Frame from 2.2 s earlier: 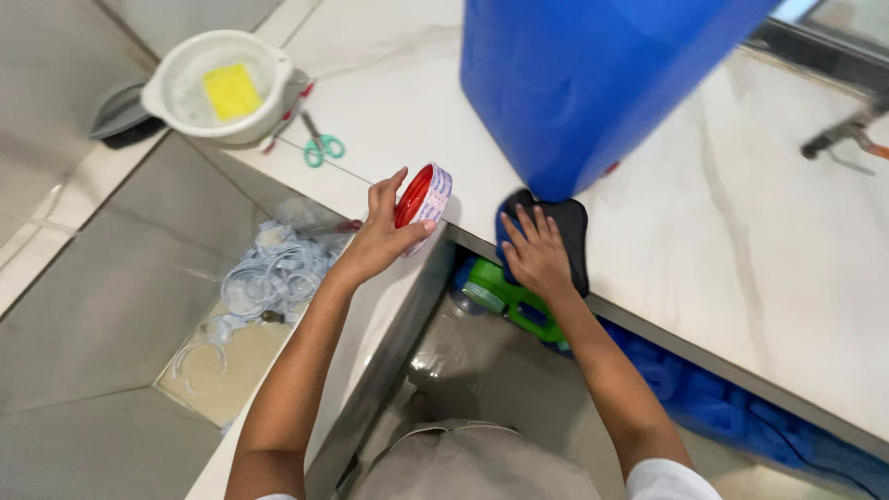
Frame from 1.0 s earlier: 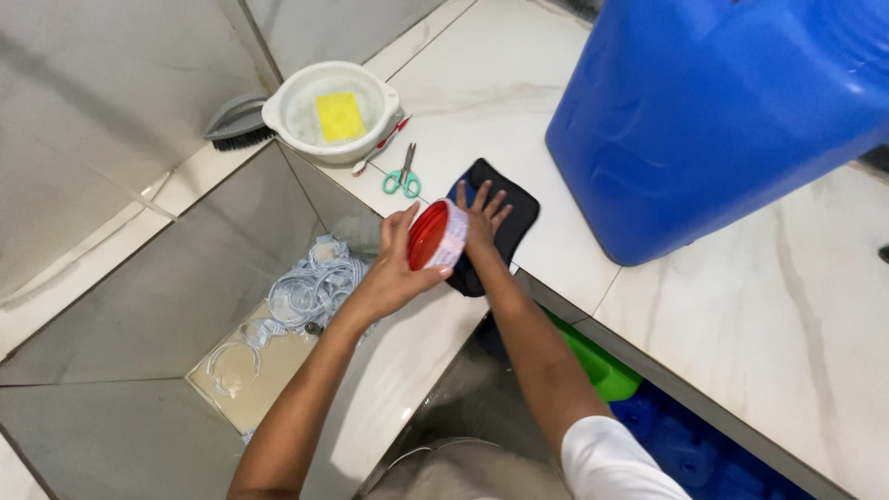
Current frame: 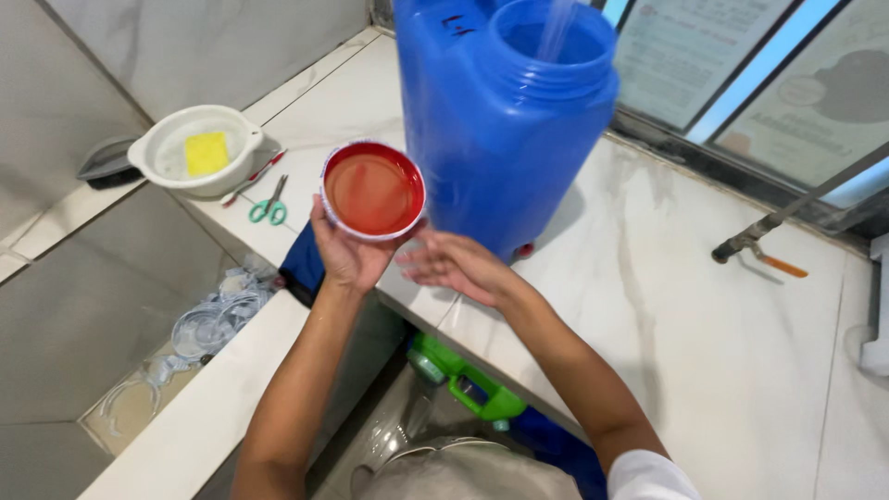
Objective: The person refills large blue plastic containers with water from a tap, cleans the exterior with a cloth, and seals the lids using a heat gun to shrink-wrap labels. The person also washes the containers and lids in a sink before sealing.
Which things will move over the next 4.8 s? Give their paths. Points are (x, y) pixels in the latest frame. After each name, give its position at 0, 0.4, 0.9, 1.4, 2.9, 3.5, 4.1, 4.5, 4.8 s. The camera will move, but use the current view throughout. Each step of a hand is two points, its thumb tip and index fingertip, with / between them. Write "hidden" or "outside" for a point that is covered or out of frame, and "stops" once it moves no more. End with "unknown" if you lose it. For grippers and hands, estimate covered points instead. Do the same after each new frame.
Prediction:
red lid with printed seal band: (372, 190) (336, 170) (280, 172) outside outside (232, 150) outside outside outside
left hand: (317, 203)/(367, 177) (283, 175)/(325, 146) (228, 156)/(259, 129) outside outside (280, 139)/(232, 126) outside outside outside
right hand: (440, 242)/(417, 247) (565, 169)/(557, 151) (512, 136)/(519, 108) (517, 141)/(529, 98) (528, 117)/(530, 97) (514, 122)/(519, 93) (519, 138)/(531, 99) (557, 167)/(541, 132) (564, 184)/(548, 136)

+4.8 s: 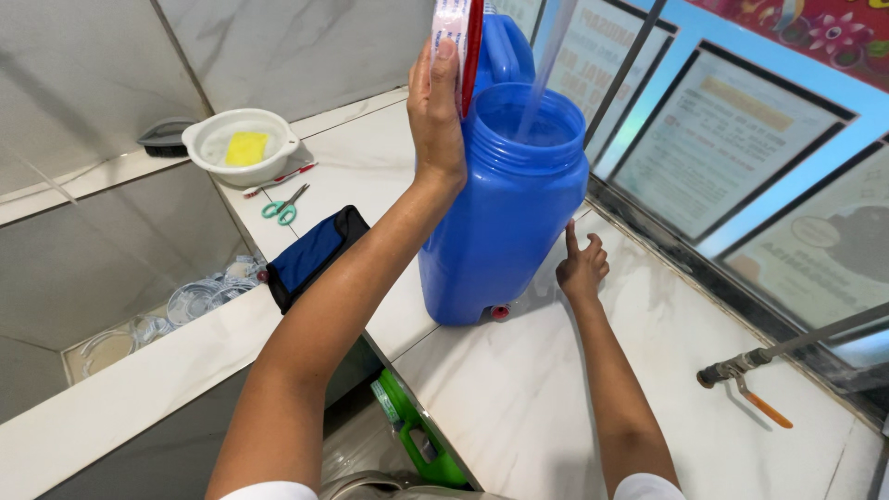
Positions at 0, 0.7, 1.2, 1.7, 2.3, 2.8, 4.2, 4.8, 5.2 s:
red lid with printed seal band: (460, 49) (455, 46) (458, 35) (458, 41) (461, 48) (461, 40) (477, 37) (545, 106) (535, 122)
left hand: (446, 54)/(453, 31) (447, 52)/(448, 26) (449, 52)/(448, 23) (449, 53)/(448, 22) (451, 58)/(450, 29) (450, 57)/(453, 24) (464, 73)/(459, 30) (553, 149)/(546, 91) (521, 124)/(534, 92)
right hand: (572, 263)/(567, 214) (531, 210)/(555, 176) (535, 184)/(539, 170) (535, 215)/(546, 189) (553, 265)/(575, 222) (526, 224)/(539, 197) (552, 277)/(574, 238) (592, 72)/(559, 54) (571, 106)/(547, 87)

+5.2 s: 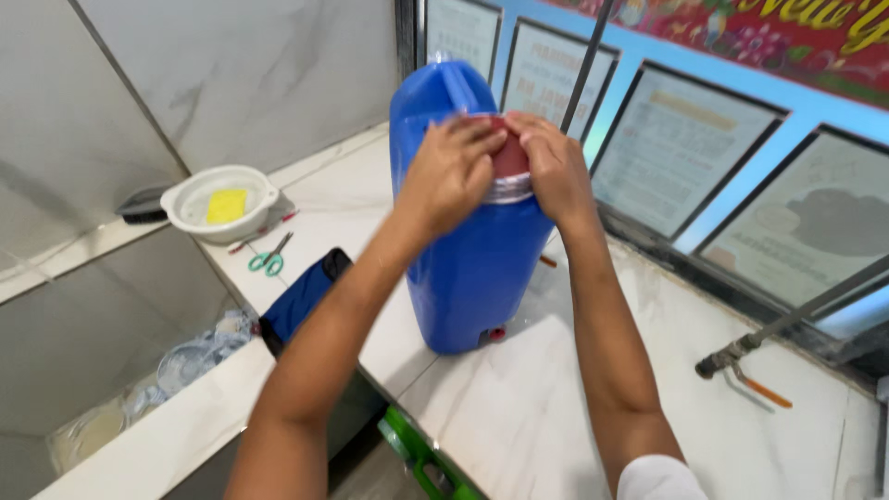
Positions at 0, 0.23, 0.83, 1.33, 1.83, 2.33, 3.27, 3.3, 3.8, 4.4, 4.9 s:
large blue container with red spout: (472, 239) (472, 239) (472, 239) (472, 239) (472, 239) (472, 239) (468, 230) (469, 228) (451, 234) (451, 234) (468, 223)
red and black heat gun: hidden hidden hidden hidden hidden hidden outside outside outside outside (837, 91)
left hand: (490, 156)/(498, 125) (508, 152)/(496, 122) (540, 195)/(524, 146) (463, 131)/(430, 109) (465, 125)/(459, 99) (460, 141)/(459, 113) (477, 134)/(499, 126) (470, 130)/(500, 121) (676, 245)/(705, 224) (558, 227)/(584, 197) (505, 222)/(517, 186)
right hand: (534, 134)/(509, 119) (533, 109)/(501, 112) (538, 113)/(513, 106) (552, 99)/(531, 109) (557, 127)/(553, 122) (540, 129)/(515, 119) (627, 350)/(631, 342) (685, 364)/(688, 352) outside outside (794, 142)/(766, 153)

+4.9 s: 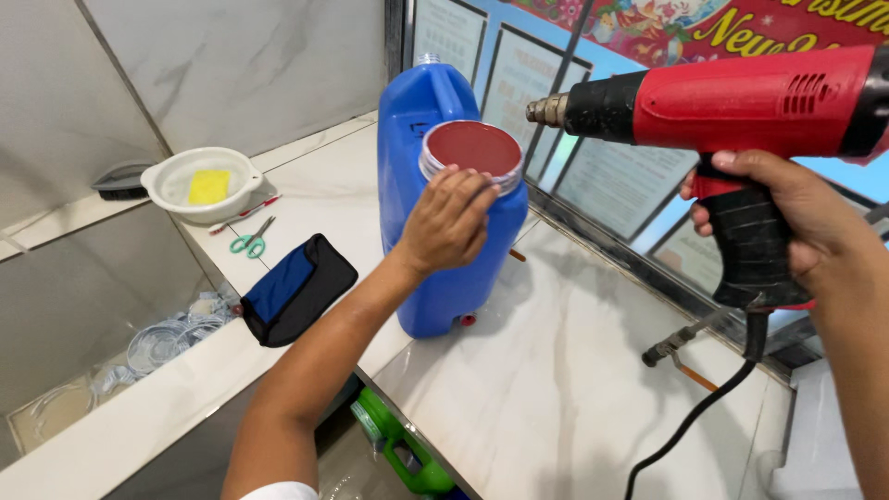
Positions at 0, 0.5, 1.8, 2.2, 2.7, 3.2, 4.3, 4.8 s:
red lid with printed seal band: (472, 153) (475, 155) (483, 160) (483, 160) (483, 160) (483, 160) (465, 180) (485, 317)
large blue container with red spout: (447, 215) (440, 209) (447, 225) (457, 228) (457, 228) (457, 228) (462, 263) (479, 421)
red and black heat gun: (743, 125) (680, 96) (762, 195) (824, 292) outside hidden hidden hidden
left hand: (481, 216)/(492, 185) (494, 230)/(506, 199) (462, 93)/(474, 121) (502, 134)/(524, 105) (748, 299)/(760, 268) (573, 148)/(536, 128) (506, 173)/(497, 159) unknown
right hand: (717, 162)/(699, 169) (689, 133)/(673, 163) (770, 253)/(736, 258) (780, 339)/(758, 314) outside unknown

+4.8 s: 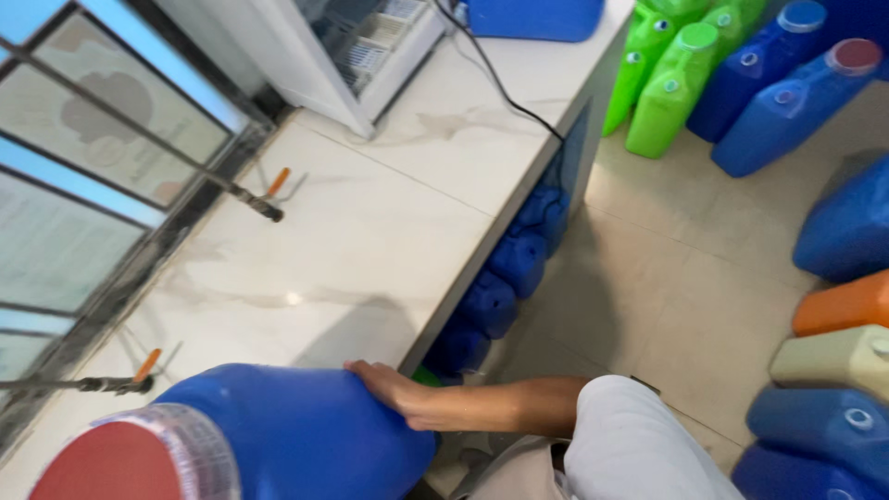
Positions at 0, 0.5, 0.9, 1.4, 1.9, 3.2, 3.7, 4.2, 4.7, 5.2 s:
red lid with printed seal band: (132, 465) (504, 415) (591, 431) (624, 320) (649, 232) hidden hidden hidden hidden hidden
large blue container with red spout: (285, 437) (532, 395) (562, 436) (607, 338) (644, 257) hidden hidden hidden hidden hidden
dark blue container with blue lid: (806, 478) (806, 478) (806, 478) hidden hidden outside outside outside hidden outside
right hand: (353, 365)/(344, 392) (550, 335)/(533, 345) (599, 345)/(593, 355) (802, 357)/(794, 370) (875, 368)/(868, 383) outside outside outside outside outside

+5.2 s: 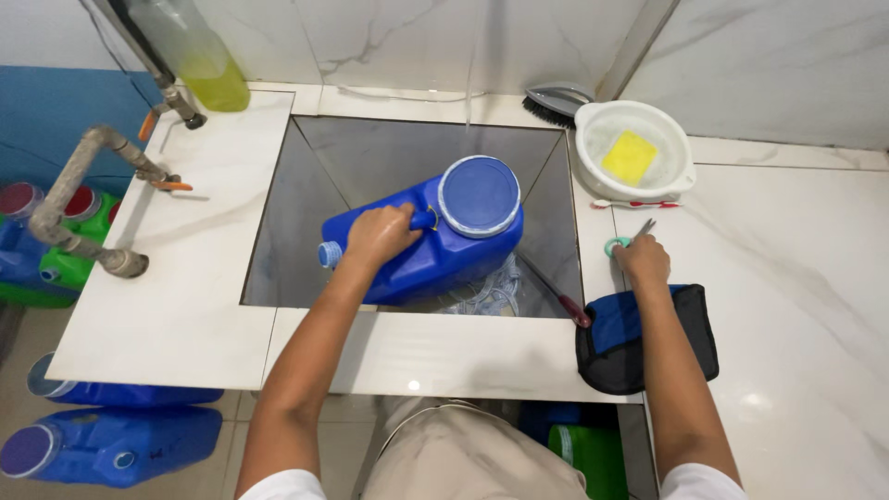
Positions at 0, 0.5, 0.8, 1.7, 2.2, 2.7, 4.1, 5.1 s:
dark blue container with blue lid: (424, 239) (461, 226) (463, 227) (463, 221) (464, 223) (420, 226) (387, 230) (403, 241)
yellow sponge: (629, 157) (629, 157) (629, 157) (556, 126) (476, 151) (459, 112) (444, 251) (419, 118)
white and blue plastic seal band: (475, 231) (504, 184) (506, 181) hidden hidden hidden hidden hidden
left hand: (421, 231)/(405, 219) (477, 211)/(464, 199) (472, 209)/(461, 196) (485, 204)/(459, 198) (483, 215)/(461, 210) (416, 196)/(391, 201) (330, 201)/(338, 228) (386, 200)/(372, 169)
right hand: (607, 239)/(638, 239) (509, 198)/(518, 183) (503, 180)/(510, 182) (541, 139)/(567, 109) (478, 163)/(482, 158) (456, 131)/(466, 113) (429, 241)/(445, 230) (416, 121)/(417, 129)

